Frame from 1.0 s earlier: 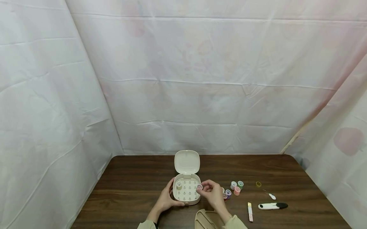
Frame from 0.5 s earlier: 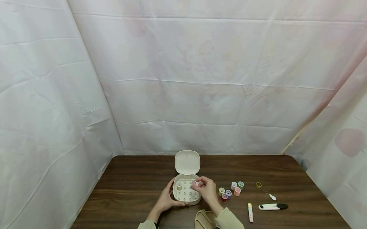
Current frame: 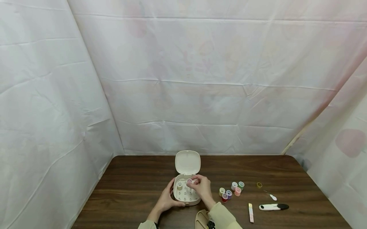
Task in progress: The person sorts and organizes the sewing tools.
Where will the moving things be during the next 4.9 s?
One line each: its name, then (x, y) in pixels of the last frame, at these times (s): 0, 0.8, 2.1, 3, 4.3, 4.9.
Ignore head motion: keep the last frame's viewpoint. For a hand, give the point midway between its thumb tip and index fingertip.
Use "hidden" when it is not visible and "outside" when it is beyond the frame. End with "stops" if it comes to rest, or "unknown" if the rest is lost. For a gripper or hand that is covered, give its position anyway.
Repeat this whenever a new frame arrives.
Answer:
right hand: (188, 184) (184, 184) (184, 187) (184, 187) (191, 189) (200, 193)

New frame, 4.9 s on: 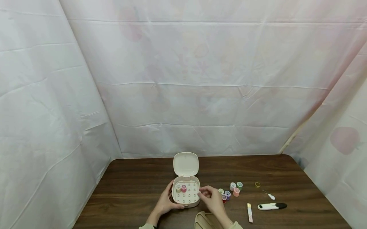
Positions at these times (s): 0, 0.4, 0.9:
right hand: (198, 194) (208, 196) (220, 197)

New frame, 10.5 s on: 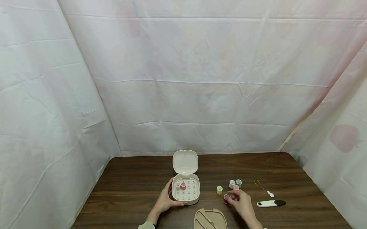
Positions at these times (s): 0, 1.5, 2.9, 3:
red thread spool: (226, 198) (226, 195) (214, 188) (212, 188)
right hand: (227, 198) (226, 196) (214, 190) (212, 189)

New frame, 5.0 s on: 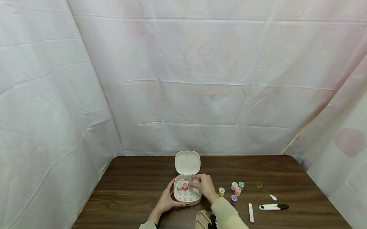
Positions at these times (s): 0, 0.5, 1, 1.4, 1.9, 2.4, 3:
right hand: (189, 184) (189, 185) (189, 187) (189, 187) (191, 186) (196, 188) (206, 192)

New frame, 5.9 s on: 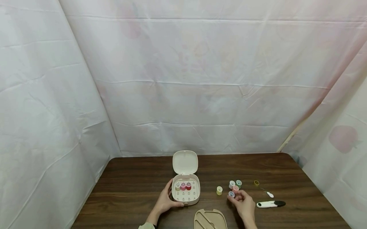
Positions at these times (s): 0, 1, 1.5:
purple thread spool: (232, 195) (216, 186) (206, 181)
right hand: (231, 198) (215, 189) (204, 183)

